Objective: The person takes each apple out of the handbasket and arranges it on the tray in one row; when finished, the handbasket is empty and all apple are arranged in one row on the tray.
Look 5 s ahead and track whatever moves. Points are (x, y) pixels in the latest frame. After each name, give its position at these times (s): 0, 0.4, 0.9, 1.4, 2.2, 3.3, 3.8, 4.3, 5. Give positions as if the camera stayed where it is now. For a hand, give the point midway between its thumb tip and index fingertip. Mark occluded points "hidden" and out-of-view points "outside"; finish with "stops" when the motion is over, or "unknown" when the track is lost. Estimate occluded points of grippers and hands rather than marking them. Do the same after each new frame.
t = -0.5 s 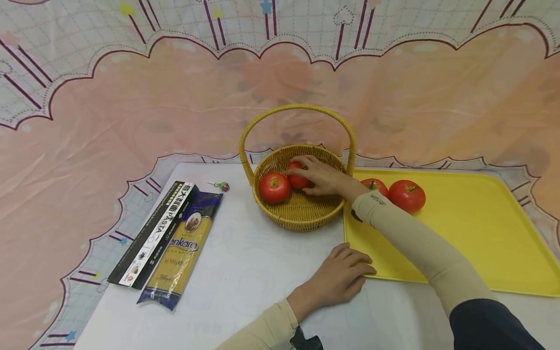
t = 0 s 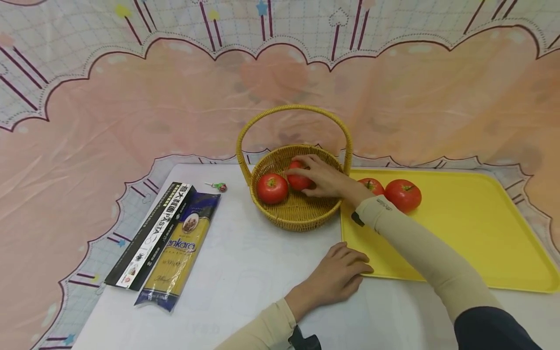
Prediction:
red apple: (300, 176) (305, 179) (310, 180) (314, 181) (320, 184) (338, 188) (348, 189) (362, 191) (390, 185)
right hand: (288, 183) (292, 185) (295, 188) (299, 188) (305, 190) (322, 191) (334, 190) (348, 188) (376, 181)

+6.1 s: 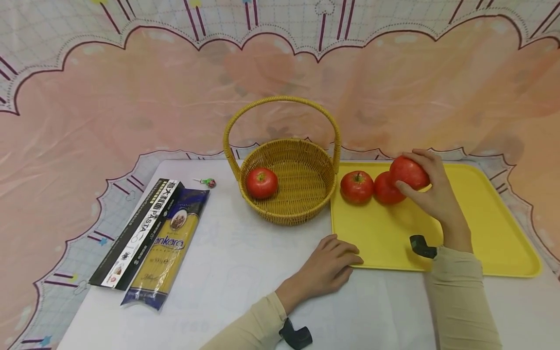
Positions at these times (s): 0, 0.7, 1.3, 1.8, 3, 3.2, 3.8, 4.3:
red apple: (409, 173) (420, 176) (422, 177) (427, 181) (426, 187) stops
right hand: (394, 170) (403, 173) (406, 171) (410, 176) (409, 182) (409, 183) unknown

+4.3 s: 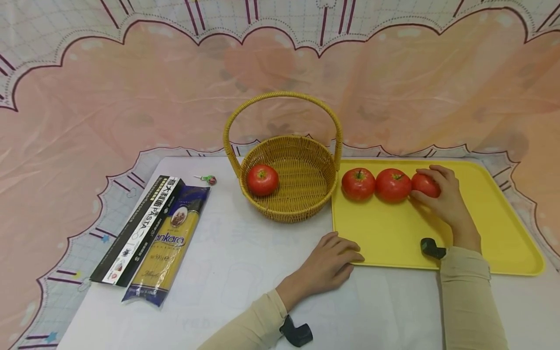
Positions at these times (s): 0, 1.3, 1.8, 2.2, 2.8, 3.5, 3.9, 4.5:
right hand: (409, 182) (410, 181) (411, 174) (410, 169) (398, 170) (372, 175) (345, 181) (315, 184)

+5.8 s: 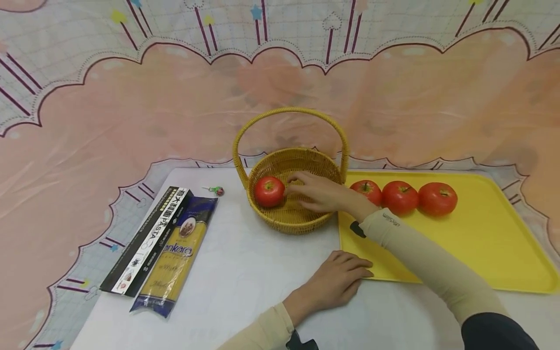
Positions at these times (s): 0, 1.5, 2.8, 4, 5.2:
red apple: (270, 192) (276, 194) (297, 196) (312, 191) (331, 193)
right hand: (285, 198) (264, 202) (285, 198) (298, 194) (319, 195)

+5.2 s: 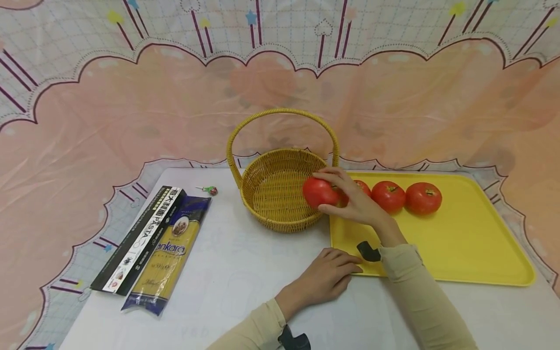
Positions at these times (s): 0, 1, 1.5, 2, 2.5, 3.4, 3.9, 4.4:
red apple: (322, 192) (350, 191) (365, 189) (383, 186) (401, 184) (425, 181) (436, 180) (443, 179)
right hand: (311, 193) (339, 191) (355, 188) (372, 184) (387, 179) (410, 175) (421, 172) (432, 170)

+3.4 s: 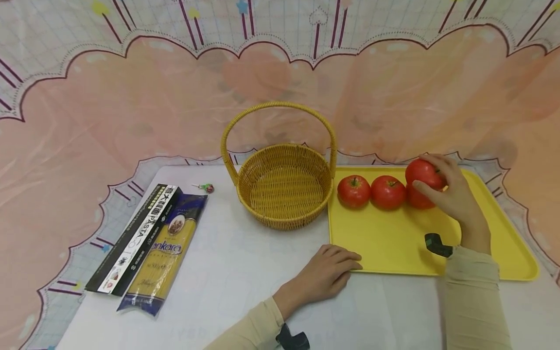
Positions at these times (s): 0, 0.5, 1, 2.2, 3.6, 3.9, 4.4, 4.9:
red apple: (425, 176) (437, 175) (444, 173) (458, 180) (456, 191) stops
right hand: (410, 170) (422, 166) (433, 164) (446, 172) (438, 191) stops

